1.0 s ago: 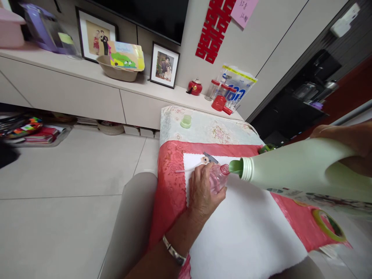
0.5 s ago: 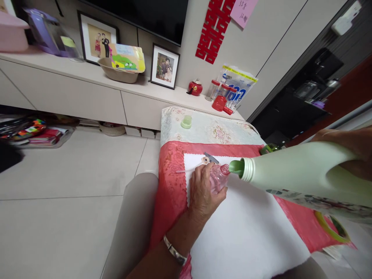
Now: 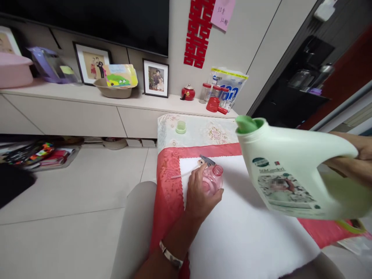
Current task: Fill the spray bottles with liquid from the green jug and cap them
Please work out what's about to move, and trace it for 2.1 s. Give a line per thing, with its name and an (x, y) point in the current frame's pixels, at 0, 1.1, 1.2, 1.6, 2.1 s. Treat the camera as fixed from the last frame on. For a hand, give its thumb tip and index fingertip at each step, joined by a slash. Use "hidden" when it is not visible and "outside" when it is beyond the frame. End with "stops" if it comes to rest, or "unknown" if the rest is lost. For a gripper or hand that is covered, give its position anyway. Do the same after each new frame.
pale green detergent jug: (299, 172) (269, 162) stops
gray and pink trigger spray head: (206, 161) (206, 161) (206, 161) (206, 161) (200, 147)
left hand: (216, 189)/(206, 164) (193, 174)/(196, 166) (192, 176)/(197, 168) (190, 177)/(192, 182) (184, 161)/(186, 164)

